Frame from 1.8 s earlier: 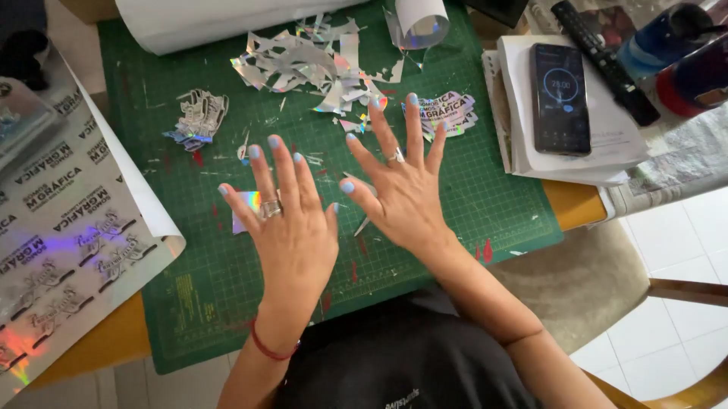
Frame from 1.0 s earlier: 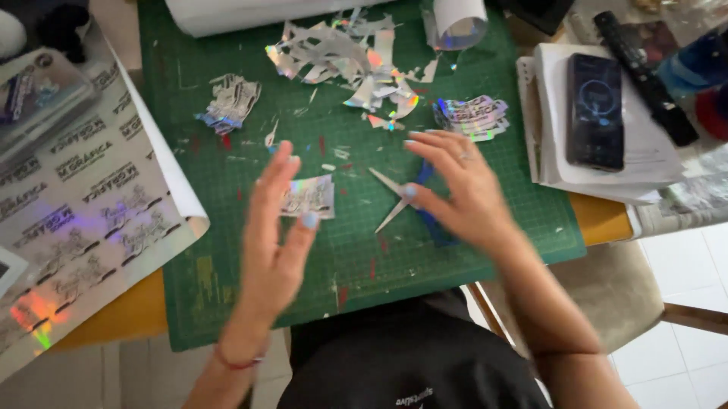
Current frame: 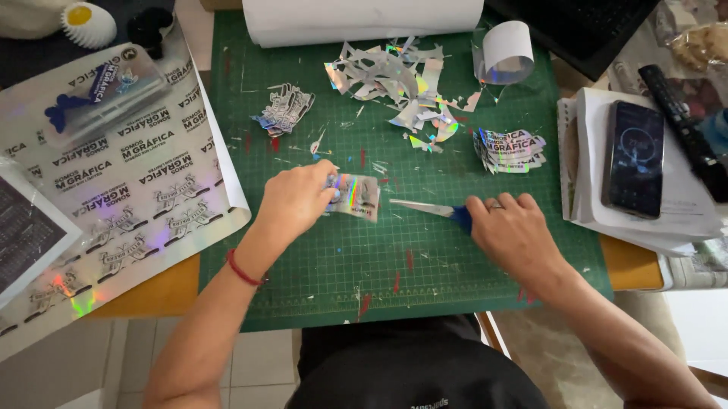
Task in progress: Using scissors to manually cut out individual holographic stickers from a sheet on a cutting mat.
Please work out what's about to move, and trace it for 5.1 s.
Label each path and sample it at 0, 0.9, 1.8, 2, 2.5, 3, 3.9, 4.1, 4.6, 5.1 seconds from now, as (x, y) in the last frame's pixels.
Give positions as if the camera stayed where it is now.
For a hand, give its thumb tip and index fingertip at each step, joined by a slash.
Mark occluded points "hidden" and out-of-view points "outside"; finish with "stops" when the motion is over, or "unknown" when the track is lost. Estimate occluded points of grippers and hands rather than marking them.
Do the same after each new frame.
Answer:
blue-handled scissors: (453, 212) (468, 100) (452, 106) (452, 112) (460, 97) (420, 133) (394, 160) (389, 157) (401, 162) (404, 161)
holographic sticker piece with script logo: (350, 195) (406, 127) (389, 136) (394, 138) (403, 133) (387, 126) (362, 105) (361, 106) (366, 108) (373, 117)
left hand: (330, 193)/(329, 180) (390, 125)/(393, 134) (367, 143)/(374, 143) (377, 141)/(383, 142) (387, 145)/(386, 154) (380, 139)/(379, 157) (361, 121)/(365, 149) (361, 122)/(366, 149) (363, 126)/(361, 160) (369, 135)/(377, 146)
right hand: (479, 222)/(473, 205) (420, 127)/(436, 108) (432, 153)/(424, 145) (416, 164)/(427, 141) (430, 148)/(433, 133) (403, 185)/(405, 164) (394, 219)/(391, 208) (393, 216)/(387, 205) (395, 220)/(394, 212) (395, 215)/(394, 212)

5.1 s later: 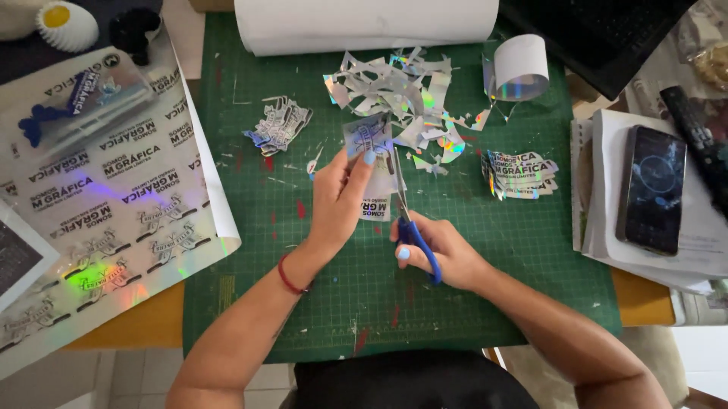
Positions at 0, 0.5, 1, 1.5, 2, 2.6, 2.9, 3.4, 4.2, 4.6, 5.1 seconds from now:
blue-handled scissors: (406, 216) (407, 213) (410, 216) (410, 215) (414, 214) (413, 214) (413, 214) (412, 212) (412, 211) (420, 208) (419, 208)
holographic sticker piece with script logo: (372, 155) (373, 151) (376, 155) (371, 153) (384, 161) (382, 158) (381, 157) (381, 156) (380, 157) (393, 169) (392, 167)
left hand: (367, 162)/(376, 172) (372, 161)/(373, 189) (373, 162)/(370, 195) (370, 161)/(370, 193) (379, 169)/(373, 203) (378, 166)/(375, 200) (378, 165)/(377, 197) (378, 164)/(379, 197) (377, 165)/(379, 194) (389, 177)/(385, 204) (387, 177)/(386, 198)

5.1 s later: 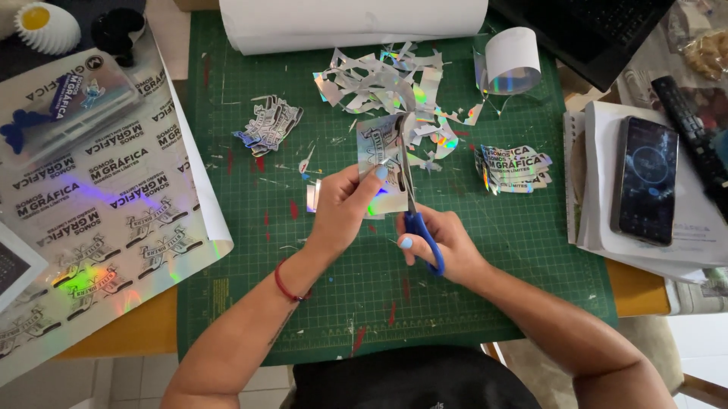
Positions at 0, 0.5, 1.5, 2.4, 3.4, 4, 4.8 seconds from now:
blue-handled scissors: (412, 206) (411, 205) (418, 206) (408, 210) (407, 207) (412, 216) (413, 230)
holographic sticker piece with script logo: (383, 165) (383, 164) (389, 170) (379, 180) (378, 180) (382, 181) (389, 189)
left hand: (379, 176)/(378, 196) (377, 174)/(379, 194) (385, 181)/(388, 197) (378, 169)/(377, 195) (375, 171)/(377, 193) (378, 174)/(382, 196) (389, 175)/(400, 191)
right hand: (395, 237)/(396, 241) (396, 238)/(399, 242) (399, 239)/(399, 238) (398, 248)/(402, 241) (397, 247)/(402, 245) (396, 246)/(398, 247) (384, 267)/(392, 265)

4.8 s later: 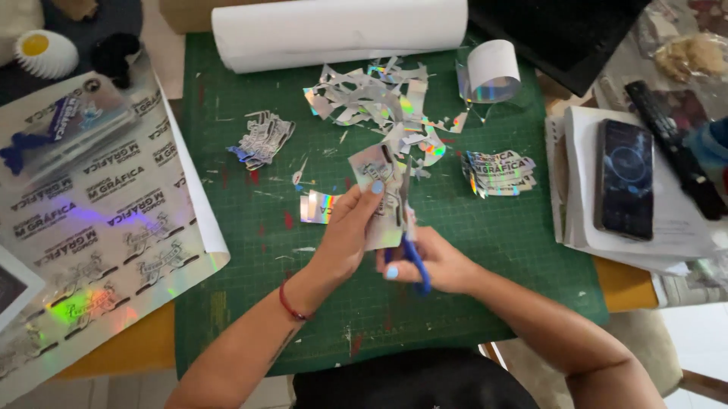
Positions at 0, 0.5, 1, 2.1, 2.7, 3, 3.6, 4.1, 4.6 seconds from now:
blue-handled scissors: (405, 234) (383, 251) (382, 250) (376, 245) (376, 244) (376, 243) (382, 233) (367, 219) (380, 225)
holographic sticker piece with script logo: (381, 195) (376, 188) (379, 188) (375, 187) (375, 185) (375, 185) (363, 176) (340, 165) (362, 176)
black remote control: (676, 150) (676, 150) (682, 134) (690, 143) (687, 146) (682, 150) (707, 168) stops
left hand: (380, 182)/(392, 197) (377, 181)/(392, 191) (381, 183)/(396, 191) (374, 179)/(389, 187) (376, 179)/(391, 182) (375, 179)/(391, 176) (359, 166)/(374, 175) (341, 163)/(357, 177) (362, 174)/(382, 185)
right hand: (378, 270)/(386, 269) (634, 144)/(633, 126) (670, 130)/(676, 120) (666, 128)/(676, 110) (665, 130)/(672, 112) (661, 132)/(667, 114) (416, 237)/(400, 209) (427, 238)/(409, 202) (603, 186)/(694, 146)

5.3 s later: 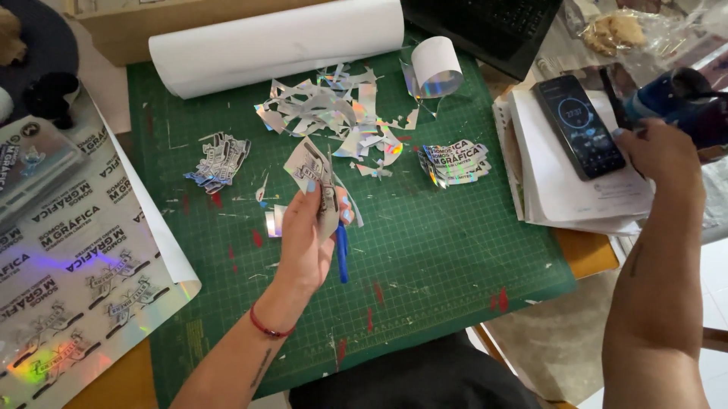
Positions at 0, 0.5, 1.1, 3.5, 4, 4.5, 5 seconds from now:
blue-handled scissors: (340, 227) (340, 231) (339, 241) hidden hidden outside outside
holographic sticker piece with script logo: (315, 185) (316, 187) (329, 187) (316, 189) (318, 208) (320, 209) (332, 203)
black remote control: (632, 127) (638, 125) (549, 146) stops
left hand: (315, 185)/(337, 186) (317, 186)/(333, 181) (323, 184)/(315, 222) (311, 184)/(307, 216) (315, 199)/(313, 223) (317, 201)/(313, 227) (328, 194)/(343, 198)
right hand: (617, 132)/(636, 136) (631, 143)/(646, 132) (554, 164)/(580, 145) unknown

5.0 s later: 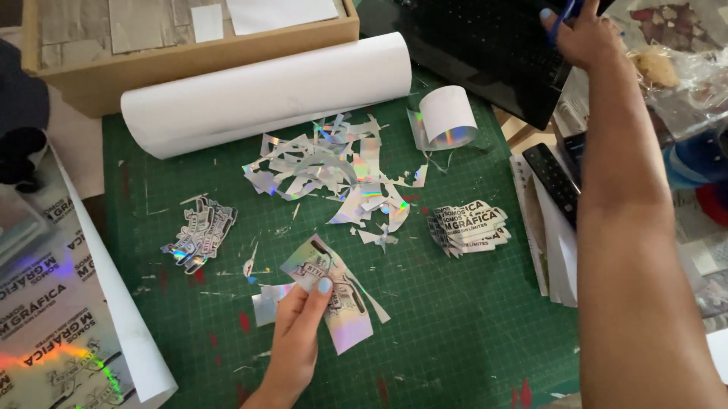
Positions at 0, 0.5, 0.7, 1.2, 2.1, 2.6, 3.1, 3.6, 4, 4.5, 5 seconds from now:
blue-handled scissors: (564, 18) (507, 95) (458, 161) (348, 321) (338, 321) (336, 323) (336, 320) (338, 318) (341, 323) stops
holographic sticker piece with script logo: (330, 292) (354, 289) (325, 258) (276, 268) (302, 287) (300, 283) (300, 290) (305, 284) (316, 292) stops
left hand: (325, 284)/(343, 284) (343, 283)/(356, 286) (316, 257)/(332, 247) (268, 263)/(279, 261) (293, 288)/(299, 297) (289, 285)/(293, 305) (292, 296)/(291, 317) (292, 286)/(291, 307) (300, 292)/(298, 318) (301, 288)/(301, 311) (303, 292)/(304, 313)

